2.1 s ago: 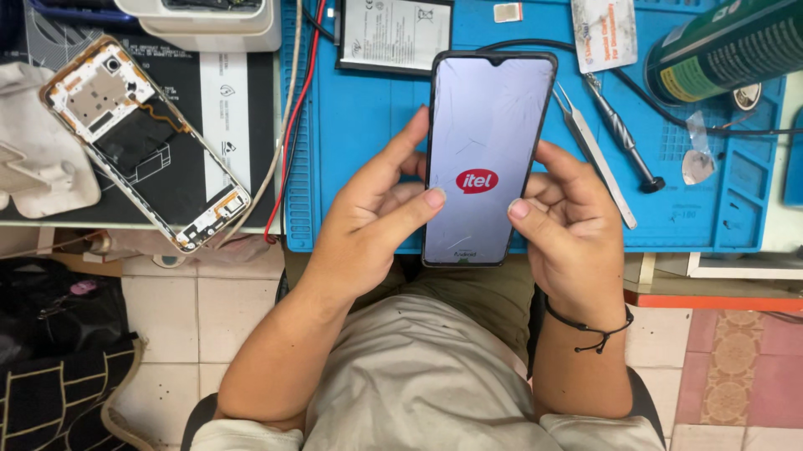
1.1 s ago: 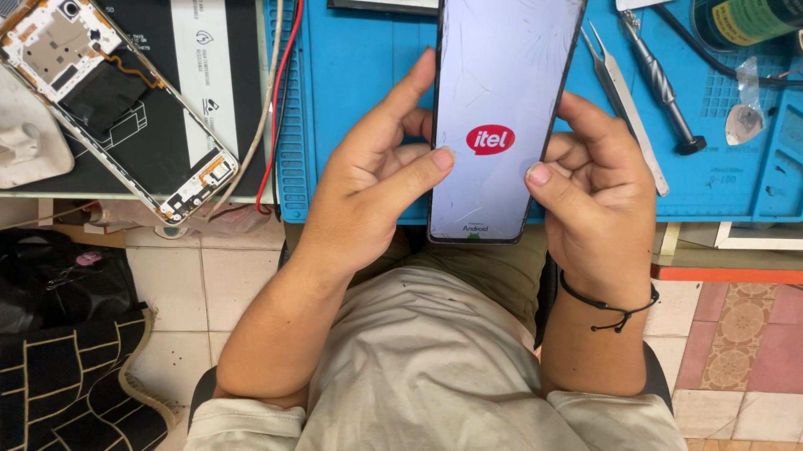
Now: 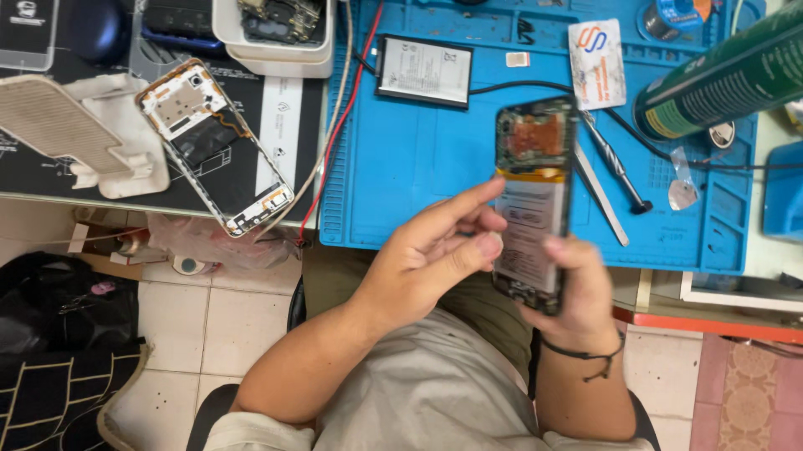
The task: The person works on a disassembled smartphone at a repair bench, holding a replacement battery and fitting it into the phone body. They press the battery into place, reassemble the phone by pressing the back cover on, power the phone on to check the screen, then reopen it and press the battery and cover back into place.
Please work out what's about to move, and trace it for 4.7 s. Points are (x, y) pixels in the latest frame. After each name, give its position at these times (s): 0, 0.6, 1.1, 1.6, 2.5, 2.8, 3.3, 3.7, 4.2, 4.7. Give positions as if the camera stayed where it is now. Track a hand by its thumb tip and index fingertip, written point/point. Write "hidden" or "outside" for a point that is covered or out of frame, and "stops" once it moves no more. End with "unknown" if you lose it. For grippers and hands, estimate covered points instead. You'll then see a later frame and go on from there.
black itel smartphone with cracked screen and exposed battery: (533, 205) (513, 181) (506, 166) (497, 165) (482, 167) stops
white and gold phone back frame: (215, 147) (215, 147) (215, 147) (221, 129) (383, 183) (434, 177) (466, 175) (472, 161) (463, 137) (458, 129)
left hand: (486, 249)/(493, 186) (400, 199)/(387, 156) (418, 197)/(407, 161) (218, 188)/(205, 185) (368, 262)/(348, 190) (424, 250)/(426, 161) (463, 253)/(460, 176) (482, 236)/(460, 156) (484, 201)/(424, 106) (471, 198)/(426, 108)
right hand: (544, 238)/(509, 184) (517, 196)/(511, 175) (503, 189)/(536, 156) (504, 187)/(535, 152) (413, 235)/(412, 220) (435, 229)/(437, 217) (473, 163)/(480, 126) (468, 152)/(489, 97) (470, 134)/(487, 68) (468, 135)/(483, 93)

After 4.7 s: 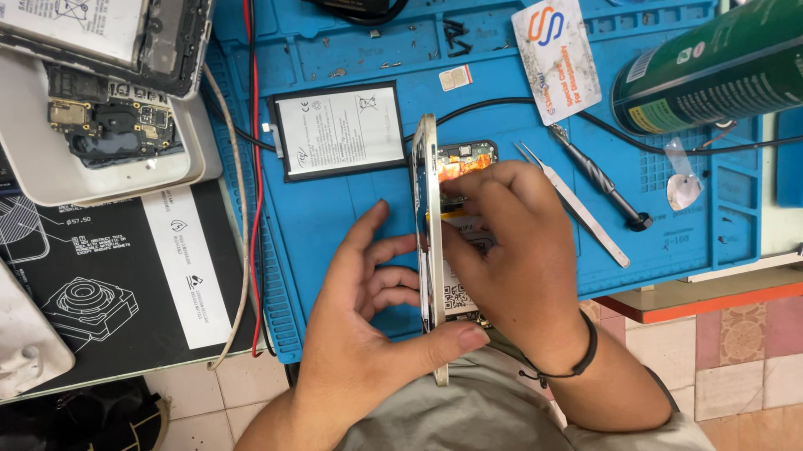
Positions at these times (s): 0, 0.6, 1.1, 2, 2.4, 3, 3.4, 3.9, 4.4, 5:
white and gold phone back frame: (430, 244) (423, 244) (416, 242) (416, 253) (419, 254) (419, 254) (422, 261) (416, 255) (412, 241) (410, 245)
left hand: (470, 346)/(381, 206) (465, 348)/(395, 214) (463, 350)/(394, 212) (464, 352)/(397, 221) (466, 353)/(399, 223) (465, 351)/(399, 225) (465, 349)/(399, 229) (464, 351)/(399, 224) (464, 346)/(400, 212) (464, 348)/(403, 215)
right hand: (443, 230)/(450, 184) (444, 228)/(440, 202) (439, 234)/(437, 207) (451, 248)/(450, 216) (446, 256)/(445, 222) (454, 262)/(469, 204) (451, 273)/(471, 211) (476, 238)/(468, 215) (479, 229)/(471, 210) (472, 242)/(469, 206)

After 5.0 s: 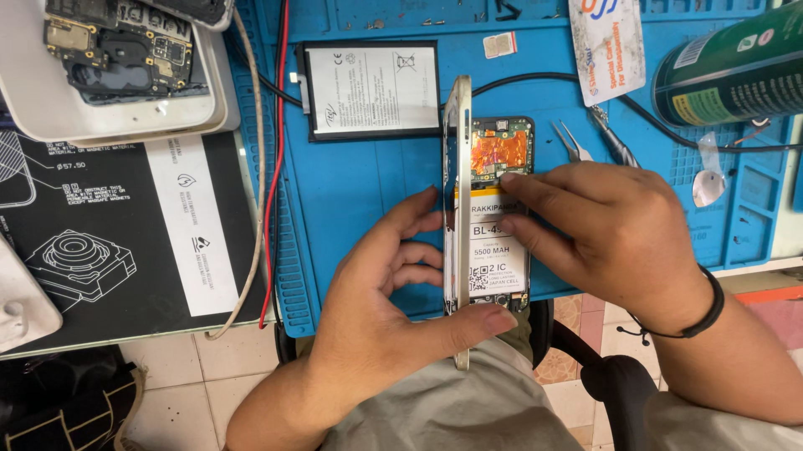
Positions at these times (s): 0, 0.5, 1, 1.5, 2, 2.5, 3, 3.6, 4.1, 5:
black itel smartphone with cracked screen and exposed battery: (494, 213) (494, 213) (494, 213) (494, 213) (494, 213) (495, 218) (535, 203) (570, 253) (534, 313) (538, 323)
white and gold phone back frame: (459, 219) (460, 218) (459, 218) (460, 215) (461, 226) (459, 233) (479, 232) (509, 306) (446, 387) (454, 382)
left hand: (500, 330)/(437, 190) (499, 330)/(435, 187) (499, 333)/(439, 189) (501, 333)/(441, 187) (505, 341)/(436, 194) (501, 349)/(417, 198) (507, 395)/(391, 215) (509, 395)/(348, 290) (496, 396)/(331, 336) (502, 390)/(359, 321)
right hand: (505, 223)/(508, 185) (502, 221)/(505, 173) (495, 236)/(503, 176) (485, 245)/(502, 170) (496, 240)/(507, 179) (525, 211)/(533, 167) (550, 219)/(571, 170) (550, 299)/(575, 254) (534, 338)/(556, 297) (534, 332)/(556, 294)

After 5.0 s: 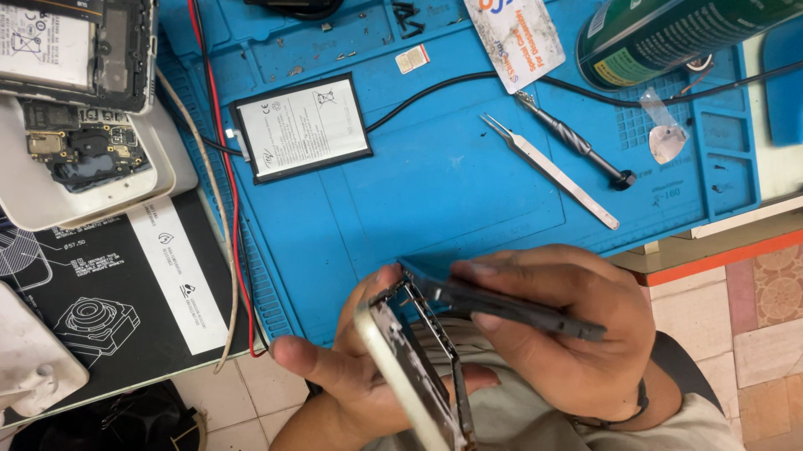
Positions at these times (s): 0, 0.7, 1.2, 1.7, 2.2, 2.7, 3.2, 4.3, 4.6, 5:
black itel smartphone with cracked screen and exposed battery: (504, 304) (516, 258) (491, 178) (481, 173) (483, 176) (467, 183) (458, 204) (463, 215) (448, 198) (419, 196)
white and gold phone back frame: (417, 373) (455, 306) (426, 195) (419, 192) (419, 194) (398, 197) (402, 207) (431, 215) (435, 206) (372, 205)
left hand: (481, 377)/(302, 327) (487, 365)/(291, 306) (482, 334)/(290, 211) (467, 330)/(294, 190) (464, 341)/(298, 198) (446, 341)/(308, 180) (446, 350)/(342, 185) (487, 331)/(451, 255) (475, 326)/(430, 241) (411, 291)/(380, 215)
right hand: (483, 312)/(492, 272) (493, 286)/(508, 255) (484, 203)/(487, 137) (490, 170)/(475, 127) (489, 166)/(475, 123) (476, 169)/(464, 124) (453, 185)/(451, 137) (482, 228)/(436, 179) (473, 218)/(441, 156) (448, 199)/(473, 130)

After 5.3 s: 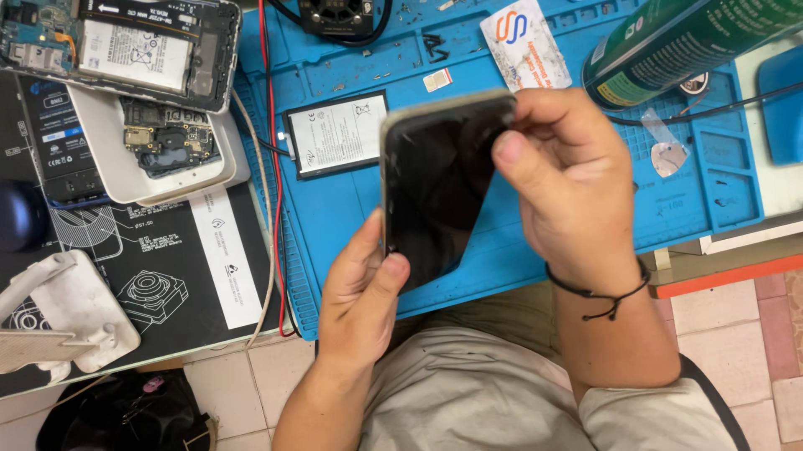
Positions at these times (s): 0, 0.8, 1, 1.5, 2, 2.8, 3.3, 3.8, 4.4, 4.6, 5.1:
black itel smartphone with cracked screen and exposed battery: (439, 190) (470, 222) (475, 227) (477, 239) (457, 231) (421, 253) (437, 266) (430, 267) (411, 249) (412, 245) (414, 238)
white and gold phone back frame: (433, 188) (467, 196) (471, 208) (463, 227) (449, 211) (470, 245) (483, 261) (478, 253) (459, 242) (460, 236) (459, 221)
left hand: (399, 265)/(382, 212) (409, 224)/(434, 184) (417, 235)/(436, 200) (431, 242)/(445, 216) (436, 257)/(423, 190) (408, 242)/(385, 163) (422, 252)/(406, 174) (415, 249)/(401, 177) (392, 234)/(367, 165) (398, 233)/(364, 164) (397, 223)/(365, 162)
right hand: (498, 146)/(505, 110) (503, 205)/(524, 169) (505, 215)/(525, 178) (459, 249)/(476, 196) (451, 254)/(479, 174) (449, 260)/(506, 251) (468, 241)/(512, 251) (444, 277)/(505, 265) (472, 259)/(461, 213) (474, 255)/(464, 205) (469, 239)/(484, 179)

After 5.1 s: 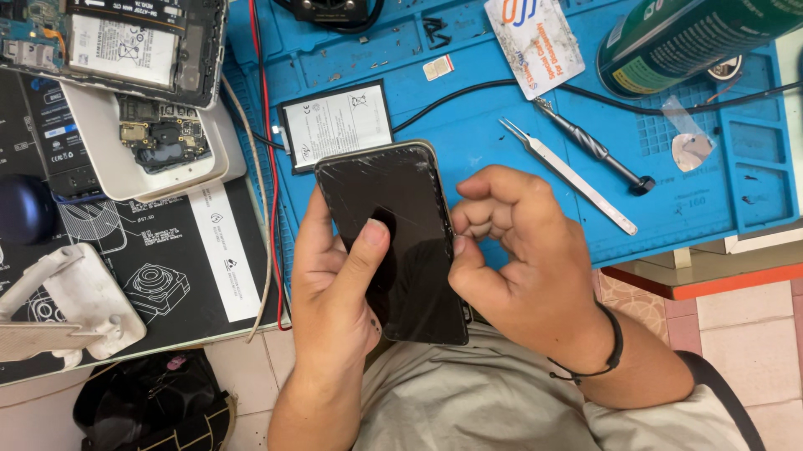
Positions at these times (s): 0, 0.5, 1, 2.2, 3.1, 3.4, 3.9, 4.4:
black itel smartphone with cracked screen and exposed battery: (399, 243) (387, 213) (420, 213) (435, 220) (461, 222) (446, 234) (431, 242) (386, 214)
white and gold phone back frame: (445, 225) (382, 210) (405, 223) (385, 222) (419, 240) (424, 241) (420, 245) (349, 231)
left hand: (380, 228)/(350, 162) (365, 214)/(326, 156) (421, 257)/(382, 176) (391, 240)/(362, 163) (436, 281)/(398, 192) (444, 290)/(403, 197) (450, 295)/(405, 205) (399, 254)/(363, 202)
right hand: (457, 243)/(472, 182) (428, 253)/(445, 172) (429, 297)/(435, 168) (452, 282)/(434, 184) (485, 260)/(448, 213) (469, 268)/(438, 216) (449, 285)/(428, 207) (412, 269)/(410, 196)

